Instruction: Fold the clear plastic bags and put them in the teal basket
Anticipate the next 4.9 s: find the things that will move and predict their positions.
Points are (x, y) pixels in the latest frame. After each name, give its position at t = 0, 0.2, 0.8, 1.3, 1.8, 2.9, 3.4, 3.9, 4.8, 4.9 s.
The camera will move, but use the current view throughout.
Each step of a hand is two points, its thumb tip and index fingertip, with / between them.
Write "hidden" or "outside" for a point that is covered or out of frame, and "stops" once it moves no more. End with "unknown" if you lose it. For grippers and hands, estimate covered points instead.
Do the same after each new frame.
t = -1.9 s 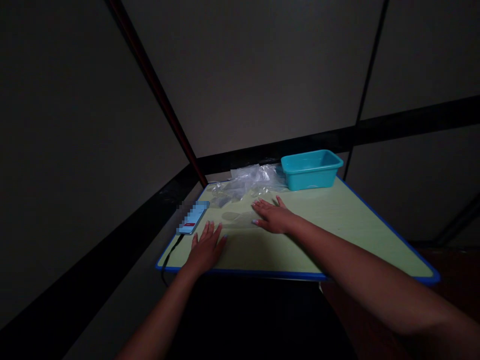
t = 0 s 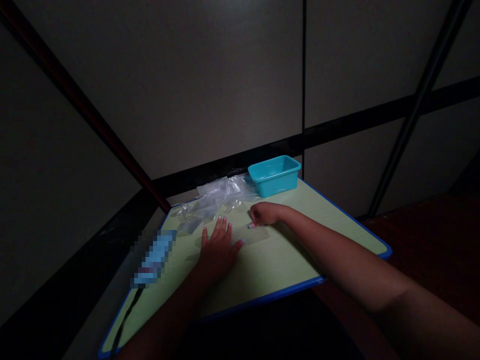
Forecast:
left hand: (239, 240)/(233, 225) (249, 236)/(237, 219) (247, 241)/(239, 220) (245, 239)/(236, 222) (232, 228)/(228, 213) (232, 237)/(229, 222) (241, 235)/(234, 218) (244, 239)/(235, 223) stops
right hand: (252, 228)/(256, 223) (251, 224)/(252, 220) (250, 222)/(250, 220) (248, 220)/(250, 219) (254, 217)/(250, 215) (257, 220)/(253, 214) (254, 219)/(252, 215) (257, 218)/(250, 213) stops

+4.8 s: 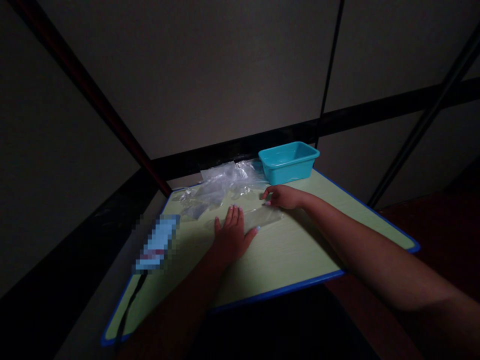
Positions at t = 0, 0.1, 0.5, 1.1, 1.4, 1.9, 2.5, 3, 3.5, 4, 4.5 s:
clear plastic bag: (250, 216) (250, 216) (250, 216) (251, 211) (250, 211) (246, 212) (237, 219) stops
left hand: (255, 227)/(242, 210) (256, 229)/(243, 209) (258, 231)/(248, 213) (259, 233)/(247, 211) (258, 232)/(247, 210) (220, 208)/(217, 209) (218, 218)/(216, 221) (224, 214)/(222, 213) (218, 220)/(222, 220) (216, 222)/(220, 223) (214, 225)/(220, 226)
right hand: (267, 205)/(263, 201) (267, 204)/(263, 200) (264, 202)/(261, 198) (261, 196)/(261, 191) (261, 196)/(263, 191) (277, 204)/(274, 201) (241, 232)/(229, 218) stops

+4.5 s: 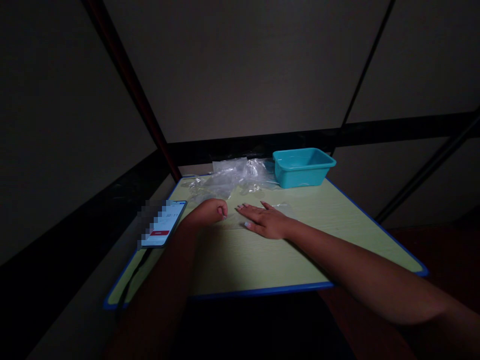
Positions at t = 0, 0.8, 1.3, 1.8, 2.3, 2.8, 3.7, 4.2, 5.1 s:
clear plastic bag: (242, 214) (242, 215) (245, 215) (255, 216) (256, 215) (248, 216) (243, 218) (244, 215) (245, 212)
left hand: (220, 216)/(225, 218) (220, 220)/(223, 223) (226, 213)/(224, 217) (253, 215)/(247, 200) (251, 225)/(248, 209) (245, 230)/(233, 215) (246, 233)/(223, 214) (244, 221)/(238, 206) (236, 222)/(220, 207)
right hand: (245, 226)/(237, 209) (245, 223)/(235, 206) (240, 228)/(231, 214) (242, 232)/(230, 220) (243, 235)/(230, 220) (246, 236)/(237, 213) unknown

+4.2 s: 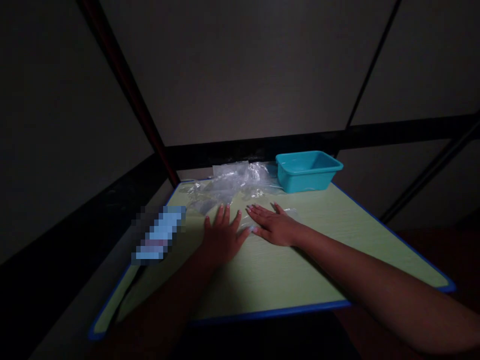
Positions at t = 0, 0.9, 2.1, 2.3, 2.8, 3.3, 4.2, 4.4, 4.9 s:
left hand: (248, 229)/(240, 212) (240, 230)/(222, 214) (240, 229)/(230, 210) unknown

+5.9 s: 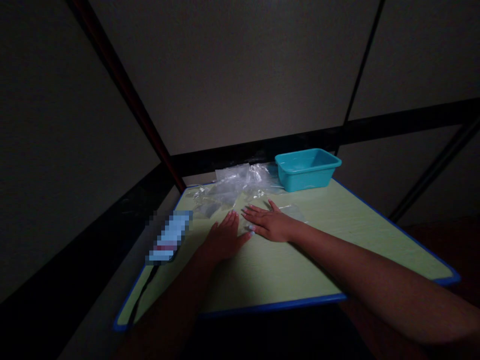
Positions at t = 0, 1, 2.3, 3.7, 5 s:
clear plastic bag: (255, 221) (254, 223) (260, 219) (265, 219) (267, 217)
right hand: (250, 229)/(241, 216) (252, 230)/(242, 216) (287, 214)/(292, 206) (283, 201)/(288, 204) (284, 205)/(289, 207)

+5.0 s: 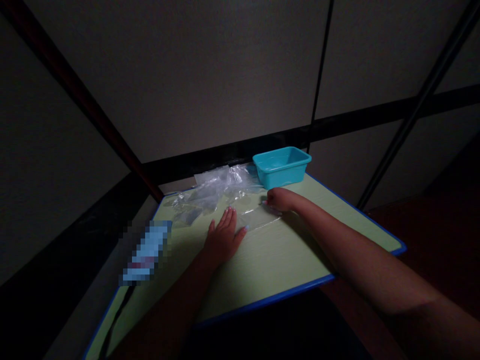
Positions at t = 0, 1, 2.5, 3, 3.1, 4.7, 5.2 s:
clear plastic bag: (249, 217) (248, 218) (249, 215) (244, 217) (244, 217) (235, 217) (230, 222)
left hand: (243, 227)/(237, 211) (247, 230)/(239, 211) (260, 239)/(245, 214) (261, 239)/(247, 213) (262, 239)/(248, 214) (247, 217)/(244, 209) (225, 211)/(229, 216)
right hand: (264, 203)/(270, 205) (261, 203)/(268, 205) (249, 193)/(257, 199) (241, 197)/(249, 200) (240, 198)/(247, 201) (247, 189)/(244, 207) (245, 197)/(239, 218)

